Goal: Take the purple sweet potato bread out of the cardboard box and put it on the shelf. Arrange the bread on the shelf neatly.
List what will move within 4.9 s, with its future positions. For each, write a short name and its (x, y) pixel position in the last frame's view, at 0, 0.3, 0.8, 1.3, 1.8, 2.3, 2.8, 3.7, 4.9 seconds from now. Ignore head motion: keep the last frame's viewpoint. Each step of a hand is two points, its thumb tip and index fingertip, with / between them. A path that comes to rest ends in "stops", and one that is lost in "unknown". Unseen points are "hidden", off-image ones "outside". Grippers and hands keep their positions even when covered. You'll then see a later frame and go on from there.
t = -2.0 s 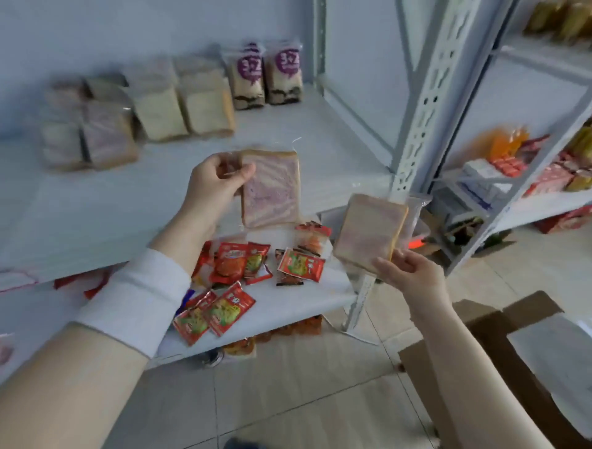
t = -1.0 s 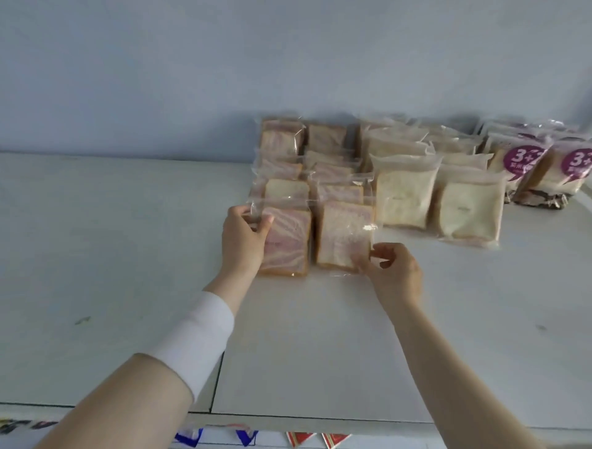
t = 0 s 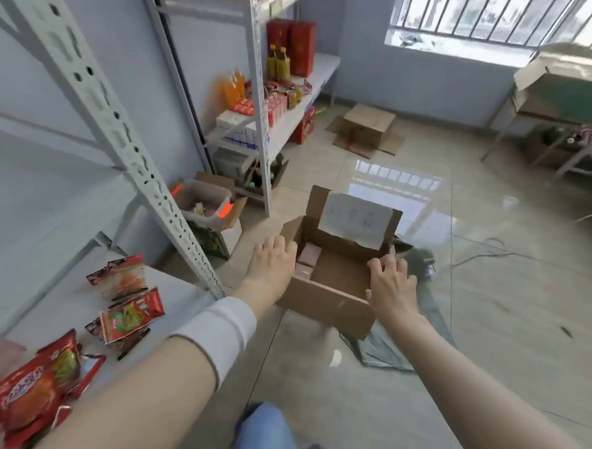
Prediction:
purple sweet potato bread pack: (310, 254) (310, 254) (310, 254) (316, 259) (314, 241) (138, 250) hidden outside hidden
purple sweet potato bread pack: (302, 271) (302, 271) (302, 271) (314, 276) (349, 257) (233, 225) outside hidden hidden
left hand: (283, 263)/(285, 247) (318, 244)/(317, 238) (314, 251)/(307, 244) (318, 253)/(305, 246) (315, 234)/(304, 230) (127, 237)/(95, 239) unknown
right hand: (371, 287)/(372, 264) (378, 267)/(372, 260) (312, 282)/(321, 284) (311, 287)/(319, 290) (351, 269)/(358, 271) (247, 245)/(254, 242) outside unknown

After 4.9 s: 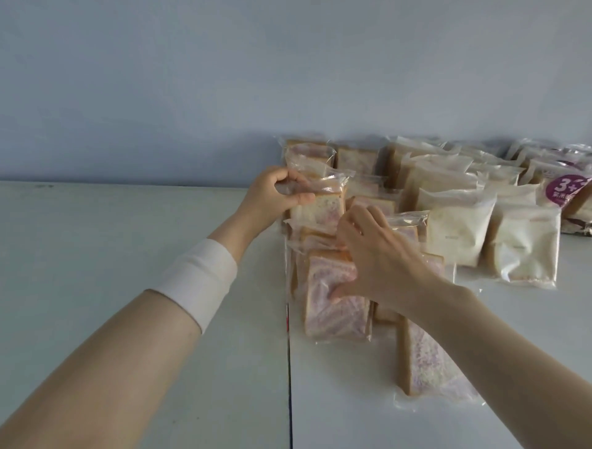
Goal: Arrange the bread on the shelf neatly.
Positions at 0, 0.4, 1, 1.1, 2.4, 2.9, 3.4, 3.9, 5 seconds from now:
purple sweet potato bread pack: (313, 244) (302, 209) (309, 185) stops
purple sweet potato bread pack: (421, 278) (421, 278) (421, 278) (421, 278) (430, 290) (416, 280) (396, 269) (388, 254) (373, 195)
purple sweet potato bread pack: (337, 296) (314, 247) (311, 232) (311, 228) (325, 231) stops
purple sweet potato bread pack: (435, 359) (435, 359) (435, 359) (435, 359) (455, 390) (474, 323) (447, 294) (431, 281) (390, 233)
pale purple sweet potato bread pack: (317, 211) (311, 179) (306, 167) (305, 166) (319, 170) stops
purple sweet potato bread pack: (405, 233) (405, 233) (405, 233) (405, 233) (405, 233) (405, 233) (405, 233) (405, 233) (383, 178)
purple sweet potato bread pack: (374, 206) (374, 206) (374, 206) (374, 206) (374, 206) (374, 206) (375, 204) (374, 198) (376, 164)
left hand: (313, 196)/(307, 184) (307, 180)/(302, 170) (273, 181)/(296, 194) (274, 181)/(292, 196) (429, 264)/(410, 226) (410, 251)/(415, 232) (398, 203)/(380, 189) (387, 195)/(379, 191) (391, 152)/(385, 137)
right hand: (322, 299)/(334, 235) (314, 255)/(327, 207) (300, 235)/(348, 162) (301, 232)/(335, 162) (420, 374)/(443, 361) (436, 323)/(470, 296) (419, 298)/(425, 248) (416, 290)/(413, 249) (374, 245)/(410, 218)

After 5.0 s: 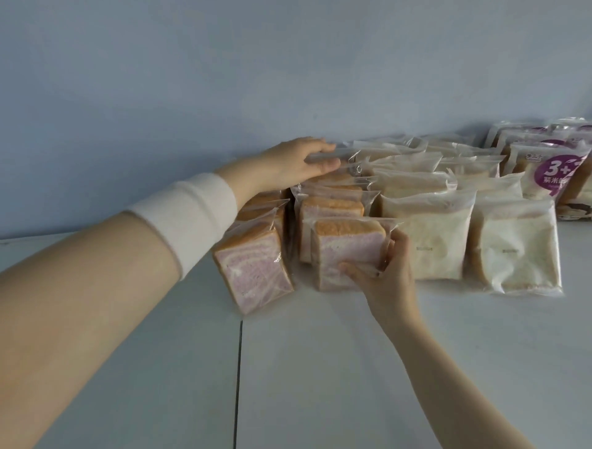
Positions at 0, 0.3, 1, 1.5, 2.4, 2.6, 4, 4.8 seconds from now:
purple sweet potato bread pack: (326, 213) (323, 213) (331, 196) stops
purple sweet potato bread pack: (254, 268) (254, 268) (261, 260) (270, 257) (244, 254) stops
purple sweet potato bread pack: (351, 254) (348, 255) (336, 252) (338, 250) (342, 245) stops
white bread pack: (517, 250) (517, 250) (517, 250) (517, 250) (517, 250) (517, 250) (486, 214) (488, 222)
left hand: (339, 162)/(336, 144) (222, 233)/(167, 217) (236, 235)/(201, 220) (253, 227)/(221, 212) (447, 196)/(415, 123) (438, 227)/(420, 159) (489, 227)/(476, 160) (464, 238)/(455, 167)
right hand: (338, 269)/(372, 233) (331, 263)/(382, 223) (327, 265)/(386, 224) (323, 257)/(373, 218) (454, 281)/(499, 225) (437, 273)/(465, 211) (481, 242)/(522, 195) (496, 245)/(538, 200)

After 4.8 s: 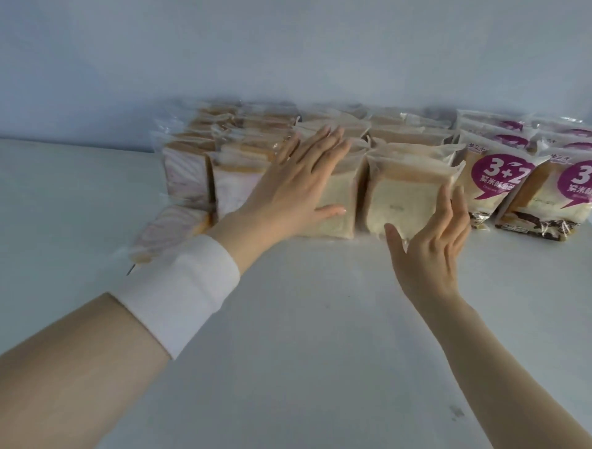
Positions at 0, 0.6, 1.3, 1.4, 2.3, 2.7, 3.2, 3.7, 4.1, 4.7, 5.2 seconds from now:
purple sweet potato bread pack: (168, 233) (161, 235) (175, 187) (175, 187) (179, 179) stops
3+2 purple-label bread pack: (492, 181) (492, 181) (492, 181) (492, 181) (492, 181) (492, 181) (482, 185) (464, 186) (469, 187) (461, 187) (462, 189)
3+2 purple-label bread pack: (555, 196) (555, 196) (555, 196) (555, 196) (555, 196) (555, 196) (563, 194) (540, 191) (534, 193) (531, 193) (544, 191)
left hand: (343, 206)/(344, 133) (157, 219)/(151, 207) (168, 184)/(154, 164) (164, 171)/(147, 152) (161, 177)/(134, 142) (394, 192)/(413, 161) (503, 195)/(527, 112) (499, 191)/(510, 115) (534, 177)/(508, 111) (509, 169)/(499, 115) (507, 182)/(502, 106)
right hand: (388, 225)/(443, 188) (173, 242)/(205, 234) (192, 213)/(212, 198) (193, 210)/(213, 197) (235, 227)/(246, 208) (442, 228)/(448, 195) (530, 216)/outside (511, 213)/(565, 164) (520, 190)/(552, 160) (505, 215)/(555, 178) (503, 214)/outside

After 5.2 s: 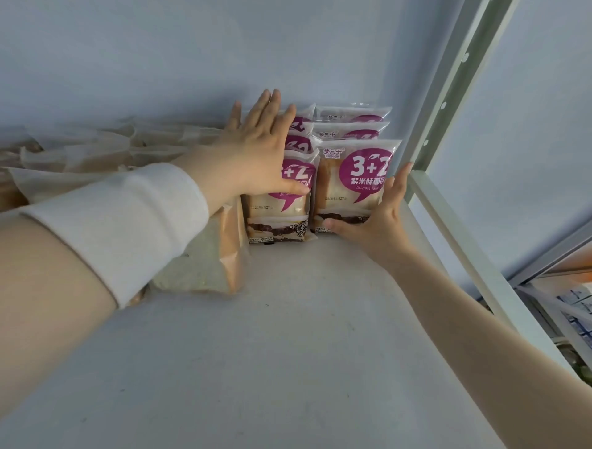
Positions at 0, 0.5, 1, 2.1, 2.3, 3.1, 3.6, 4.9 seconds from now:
white bread pack: (50, 256) (50, 256) (50, 256) (50, 256) (50, 256) (74, 242) (62, 246) (60, 250)
white bread pack: (204, 250) (204, 250) (204, 250) (195, 227) (196, 227) (175, 246) stops
left hand: (311, 185)/(290, 99) (309, 153)/(293, 106) (302, 158)/(289, 100) (184, 228)/(180, 145) (184, 230)/(180, 147) (79, 252)/(82, 154) (61, 257)/(54, 149) outside
right hand: (321, 220)/(405, 163) (298, 224)/(384, 173) (294, 221)/(379, 164) (191, 259)/(244, 212) (192, 255)/(246, 210) (68, 275)/(119, 233) (67, 283)/(126, 230) outside

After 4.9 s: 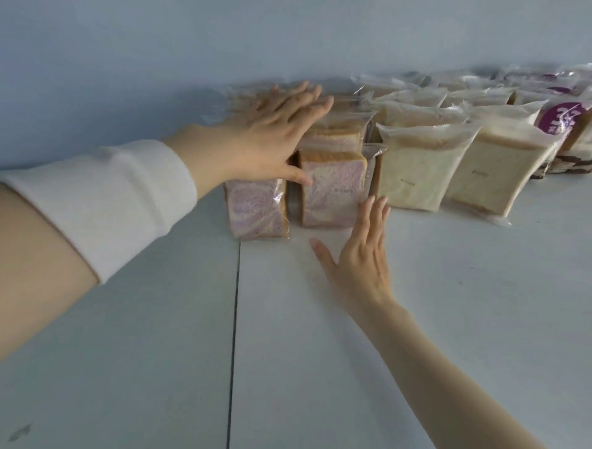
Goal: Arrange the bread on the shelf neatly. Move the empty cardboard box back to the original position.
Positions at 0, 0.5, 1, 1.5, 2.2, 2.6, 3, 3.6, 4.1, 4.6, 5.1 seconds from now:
purple sweet potato bread pack: (257, 204) (260, 190) (264, 190) (282, 211) (282, 211) hidden hidden hidden hidden hidden hidden
left hand: (311, 179)/(325, 89) (258, 172)/(255, 107) (264, 170)/(256, 106) (292, 220)/(293, 154) outside unknown
right hand: (308, 237)/(369, 194) (272, 201)/(354, 186) (275, 202)/(357, 184) (331, 239)/(383, 182) outside unknown

